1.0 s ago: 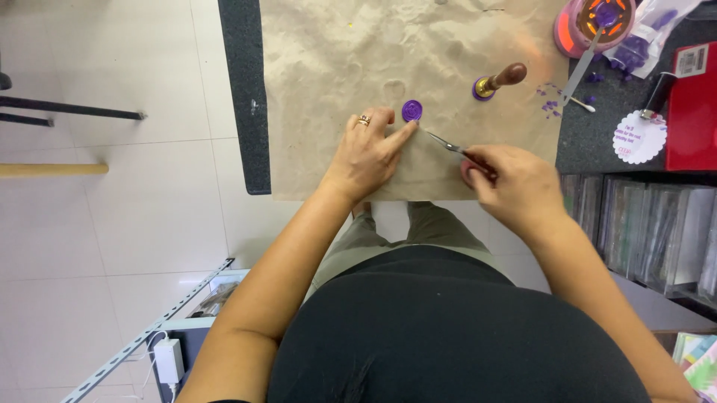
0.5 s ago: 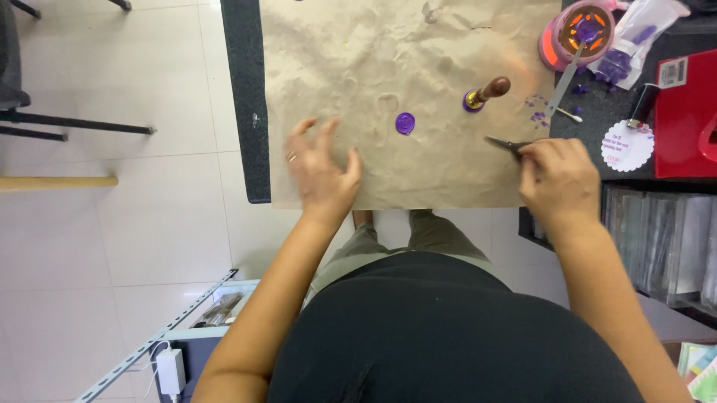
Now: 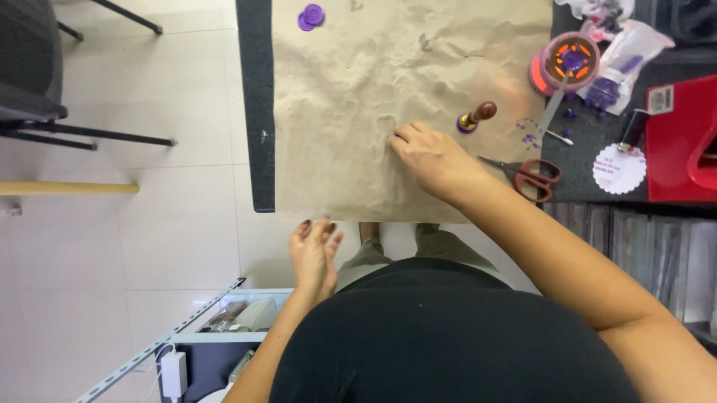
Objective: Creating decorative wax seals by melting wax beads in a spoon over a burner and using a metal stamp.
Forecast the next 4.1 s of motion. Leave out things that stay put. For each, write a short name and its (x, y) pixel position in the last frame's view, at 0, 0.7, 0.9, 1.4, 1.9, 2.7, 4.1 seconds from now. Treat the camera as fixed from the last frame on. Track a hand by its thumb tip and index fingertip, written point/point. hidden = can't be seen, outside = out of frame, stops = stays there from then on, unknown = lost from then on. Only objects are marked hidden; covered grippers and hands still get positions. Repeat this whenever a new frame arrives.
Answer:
brown kraft paper sheet: (408, 98) (411, 91) (416, 89) (415, 92) (417, 91) (415, 92) (414, 85)
left hand: (332, 219)/(308, 221) (378, 188)/(363, 185) (398, 172)/(371, 172) (403, 168)/(375, 166) (412, 161)/(388, 158) (406, 164)/(386, 159) (399, 161)/(373, 161)
right hand: (413, 153)/(398, 145) (410, 152)/(402, 145) (412, 153)/(403, 140) (411, 157)/(401, 138) (414, 148)/(402, 143) (411, 148)/(408, 146) (409, 139)/(407, 141)

